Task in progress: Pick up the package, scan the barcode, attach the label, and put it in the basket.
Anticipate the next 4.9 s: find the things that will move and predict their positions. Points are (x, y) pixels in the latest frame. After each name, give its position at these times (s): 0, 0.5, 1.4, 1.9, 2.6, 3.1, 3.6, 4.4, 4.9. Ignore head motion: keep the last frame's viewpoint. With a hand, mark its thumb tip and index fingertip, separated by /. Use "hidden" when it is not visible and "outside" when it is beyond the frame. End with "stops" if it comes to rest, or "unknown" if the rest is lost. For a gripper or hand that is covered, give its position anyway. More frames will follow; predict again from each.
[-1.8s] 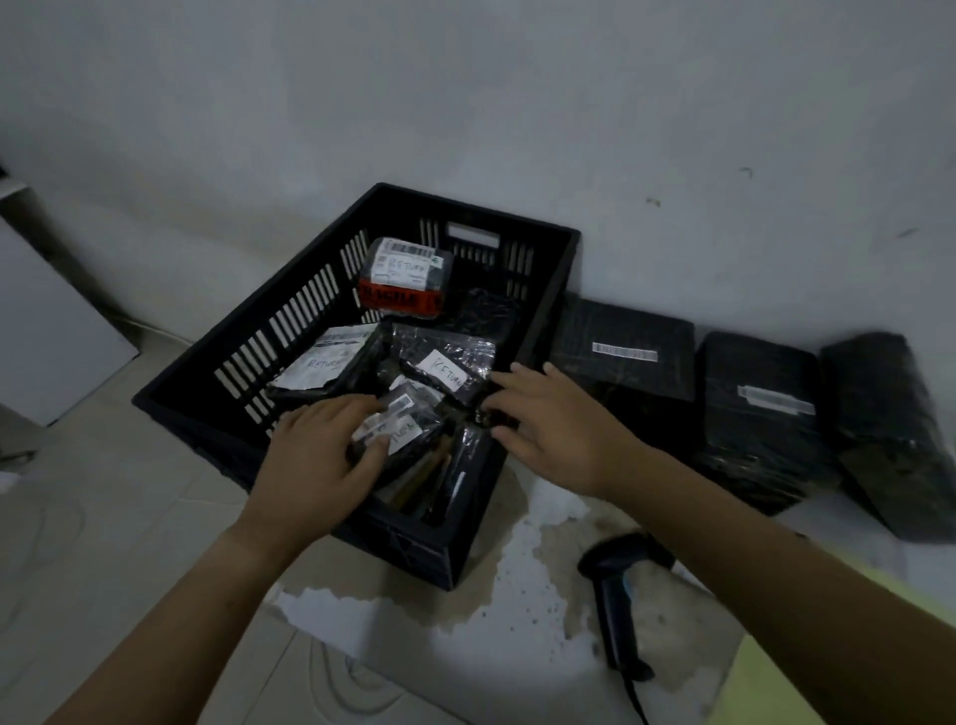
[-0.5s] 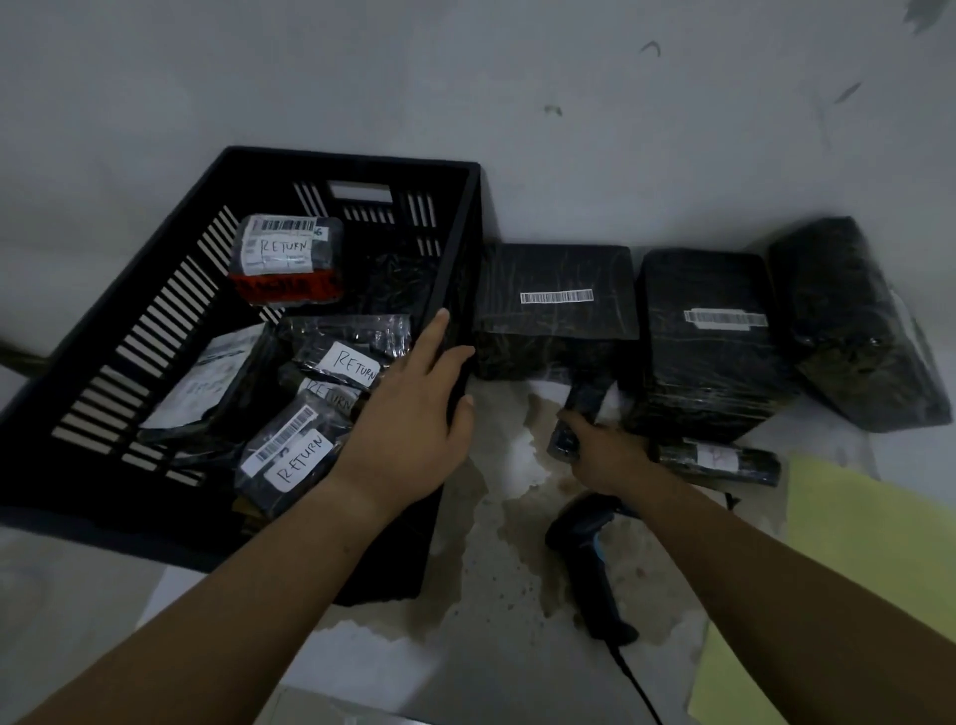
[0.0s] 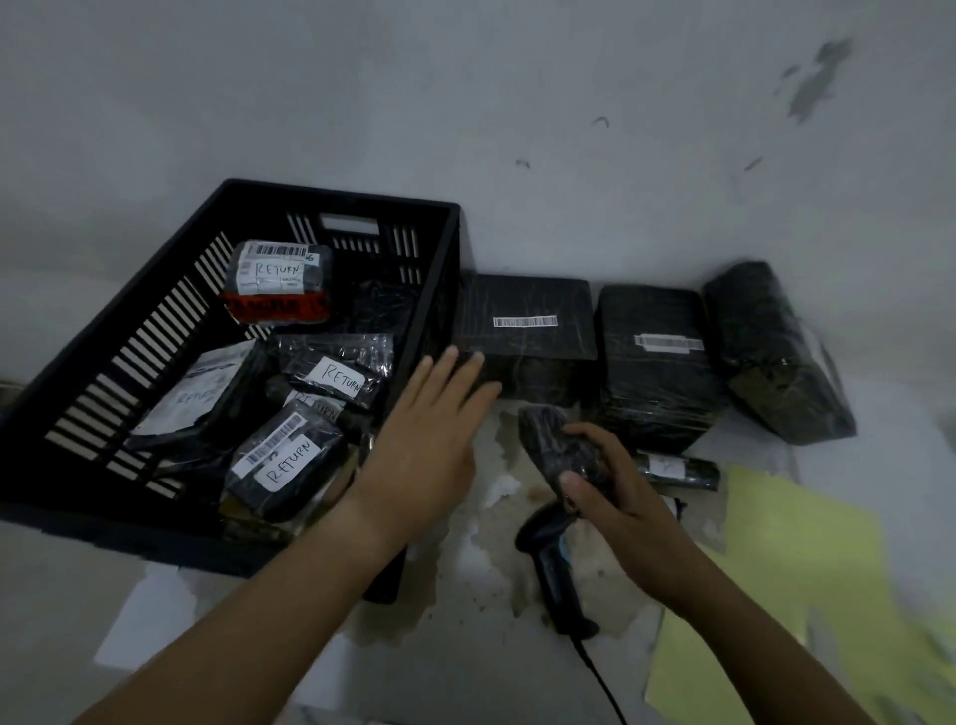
small black wrapped package: (562, 453) (593, 498) (514, 478) (509, 446) (522, 447) (507, 449) (506, 449) (498, 477) (624, 544)
black handheld barcode scanner: (551, 564) (551, 564) (550, 553) (604, 557) (668, 615) (655, 598) (645, 584) (534, 545) (554, 554)
left hand: (462, 452)/(490, 383) (550, 521)/(549, 458) (466, 485)/(465, 462) (467, 465)/(464, 432) (500, 481)/(470, 426) (488, 484)/(455, 430) (488, 485)/(456, 432) (439, 456)/(477, 480) (576, 531)/(596, 537)
right hand: (569, 473)/(562, 430) (659, 466)/(592, 518) (539, 605)/(573, 545) (593, 629)/(591, 578) outside/(622, 612) unknown

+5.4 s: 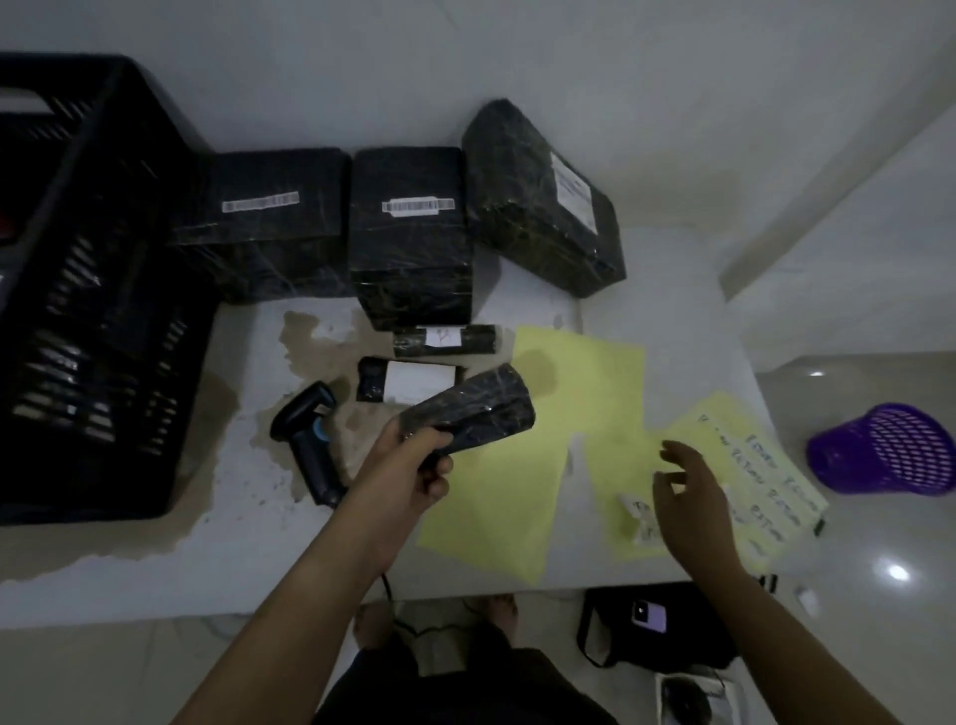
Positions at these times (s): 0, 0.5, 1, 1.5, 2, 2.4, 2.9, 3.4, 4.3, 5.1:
small black wrapped package: (468, 413) (528, 422) (512, 387) (434, 341) (390, 315) (396, 318) (387, 317) (386, 322) (385, 311) (383, 312)
white RETURN sticker: (633, 507) (637, 507) (657, 455) (468, 326) (399, 327) (387, 317) (423, 285) (406, 285) (385, 298) (368, 312)
left hand: (446, 431)/(449, 412) (504, 435)/(499, 426) (470, 390)/(480, 375) (402, 359)/(404, 331) (336, 299)/(386, 326) (318, 292)/(372, 328) (310, 289)/(384, 322) (343, 304)/(380, 317) (360, 276)/(374, 292) (355, 312)/(341, 296)
right hand: (657, 473)/(662, 444) (644, 513)/(647, 499) (650, 450)/(675, 475) (492, 319)/(524, 335) (427, 318)/(452, 332) (410, 305)/(435, 316) (442, 296)/(455, 324) (426, 295)/(438, 312) (415, 294)/(438, 305) (395, 297)/(413, 283)

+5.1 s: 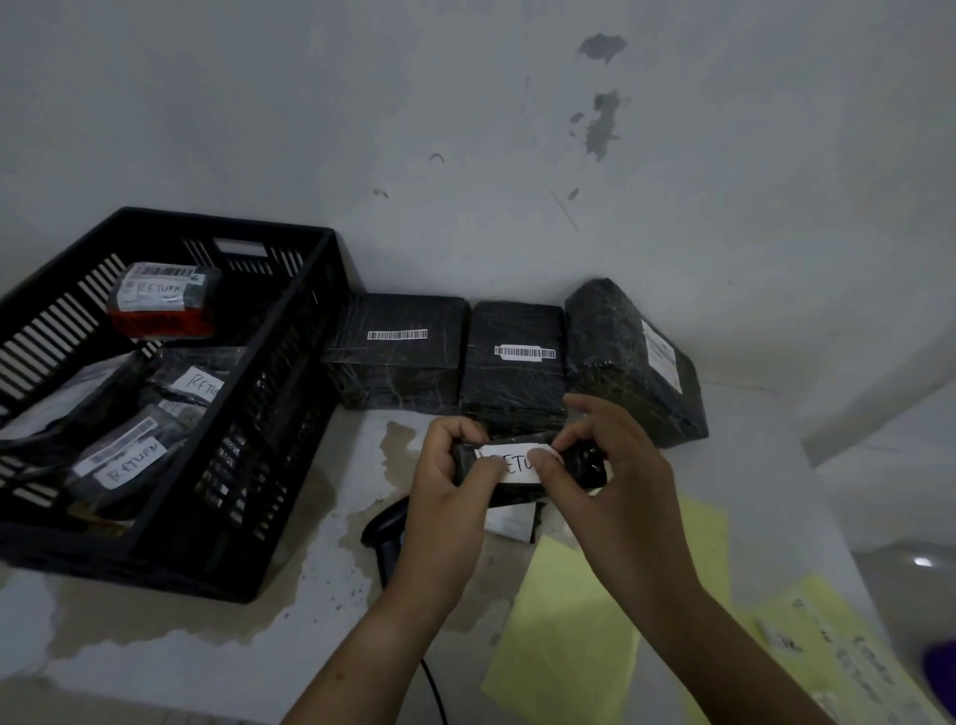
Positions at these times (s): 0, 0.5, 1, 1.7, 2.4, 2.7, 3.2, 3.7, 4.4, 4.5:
small black wrapped package: (529, 466) (538, 465) (547, 472) (321, 395) (218, 337) (195, 358) stops
white RETURN sticker: (515, 463) (524, 464) (539, 471) (319, 386) (214, 334) (196, 353) stops
left hand: (497, 457)/(491, 445) (493, 435)/(508, 449) (507, 455)/(522, 456) (194, 353)/(246, 361) (149, 450)/(158, 416) (151, 456)/(156, 419) (149, 467)/(159, 419) (295, 405)/(305, 371) (308, 420)/(307, 389) (307, 420)/(307, 388)
right hand: (538, 454)/(558, 448) (556, 447)/(563, 434) (569, 456)/(575, 444) (355, 389)/(345, 388) (242, 316)/(242, 320) (234, 349)/(230, 348) (225, 362)/(228, 341) (498, 495)/(509, 462) (508, 533)/(520, 482) (511, 530)/(519, 493)

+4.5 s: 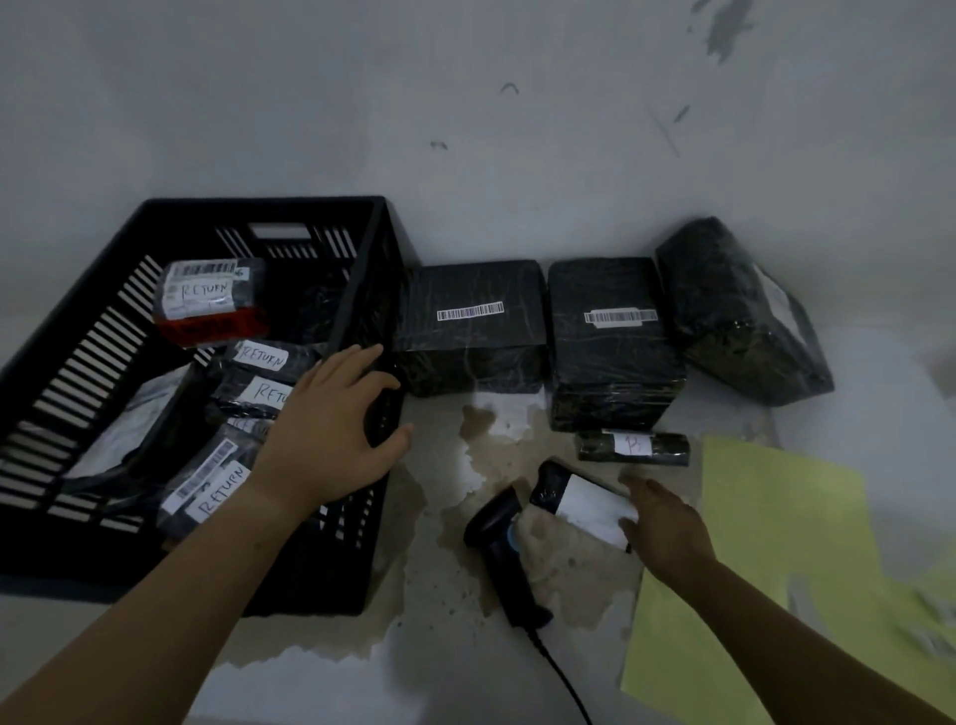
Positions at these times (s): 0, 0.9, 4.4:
black handheld barcode scanner: (503, 553) (503, 553) (574, 544)
flat black package with large white label: (587, 507) (558, 530) (456, 446)
left hand: (407, 428)/(395, 389) (476, 543)/(501, 470) (407, 487)/(413, 452)
right hand: (624, 515)/(625, 473) (601, 518)/(594, 517) (562, 588)/(566, 536)

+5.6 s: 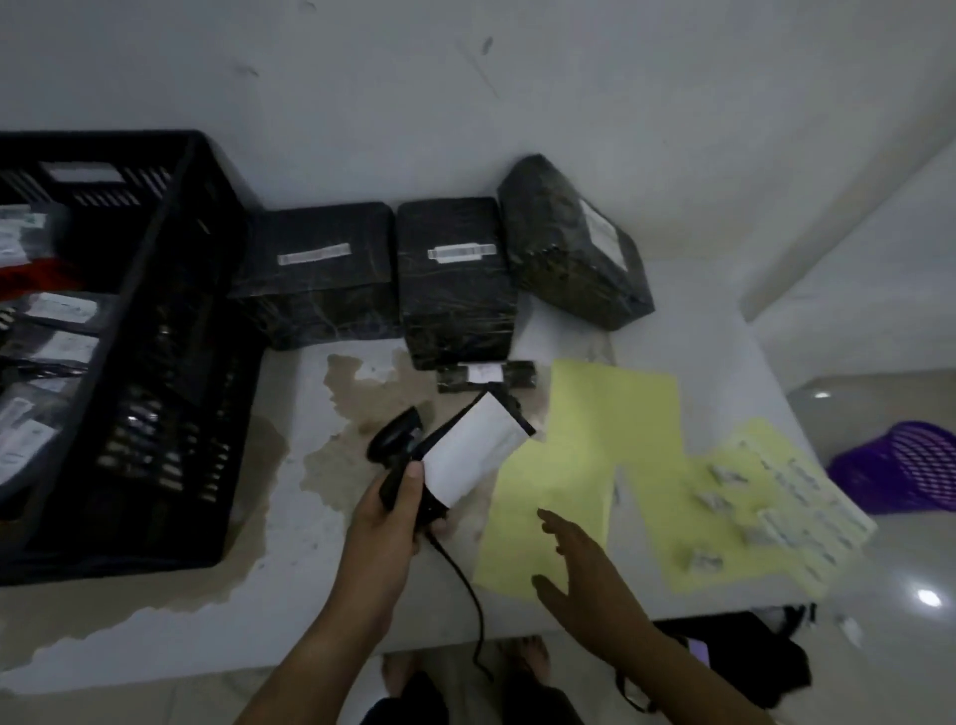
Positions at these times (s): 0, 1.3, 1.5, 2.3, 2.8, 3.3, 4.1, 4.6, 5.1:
flat black package with large white label: (459, 456) (586, 466) (590, 466) (628, 468) (573, 392) (653, 392) (630, 373) (633, 340) (621, 337)
white RETURN sticker: (705, 562) (723, 565) (730, 559) (764, 474) (850, 378) (734, 373) (663, 357) (665, 327) (640, 320)
left hand: (408, 456)/(424, 454) (553, 487)/(554, 472) (557, 488)/(560, 473) (578, 466)/(571, 431) (499, 412)/(522, 385) (664, 400)/(614, 410) (584, 360)/(594, 384) (595, 339)/(587, 330) (569, 344)/(545, 287)
right hand: (531, 571)/(538, 505) (724, 566)/(724, 565) (721, 555)/(728, 565) (734, 467)/(748, 483) (792, 367)/(838, 342) (700, 344)/(714, 364) (671, 338)/(684, 328) (670, 323)/(679, 305) (639, 326)/(661, 236)

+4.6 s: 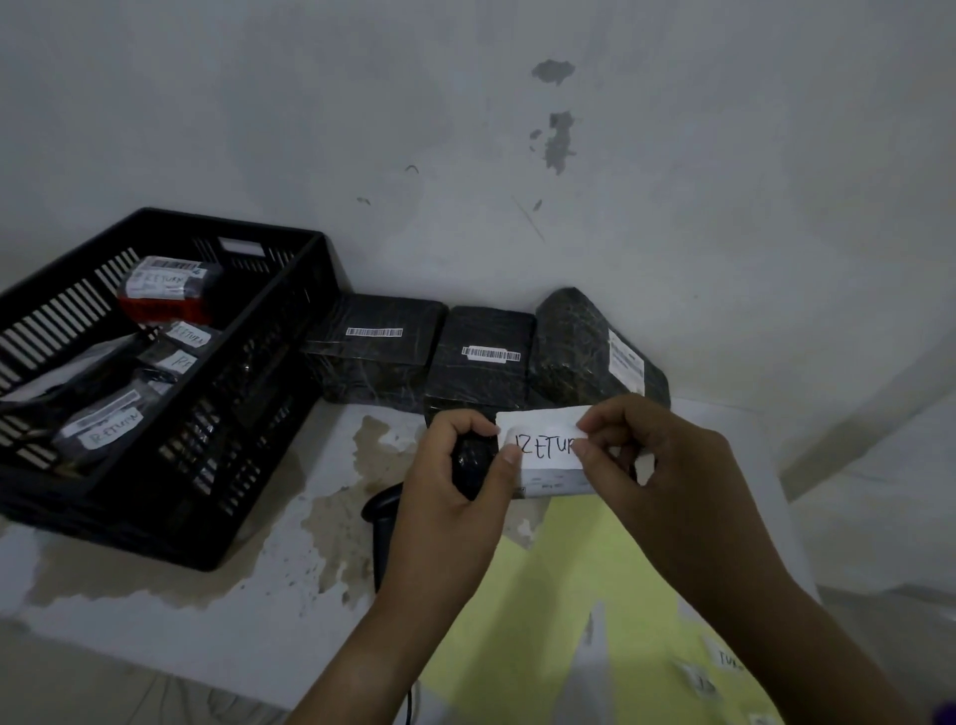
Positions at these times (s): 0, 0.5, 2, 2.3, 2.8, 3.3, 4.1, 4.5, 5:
flat black package with large white label: (538, 453) (540, 449) (229, 379) (128, 348) (131, 361) (136, 370) stops
white RETURN sticker: (547, 445) (544, 438) (235, 370) (133, 342) (134, 369) (140, 375) stops
slim black roll-shaped package: hidden hidden hidden hidden hidden hidden (456, 446) (469, 461) (390, 431)
left hand: (512, 445)/(500, 434) (497, 445)/(477, 393) (14, 433)/(30, 429) outside outside/(1, 422) outside/(18, 394) (271, 358)/(267, 327) (271, 364)/(268, 334) (267, 367)/(272, 334)
right hand: (577, 447)/(581, 433) (559, 444)/(600, 376) (285, 368)/(275, 350) (178, 347)/(166, 327) (182, 367)/(159, 364) (166, 367)/(169, 359) (483, 490)/(500, 453) (512, 505)/(521, 475) (449, 480)/(460, 436)

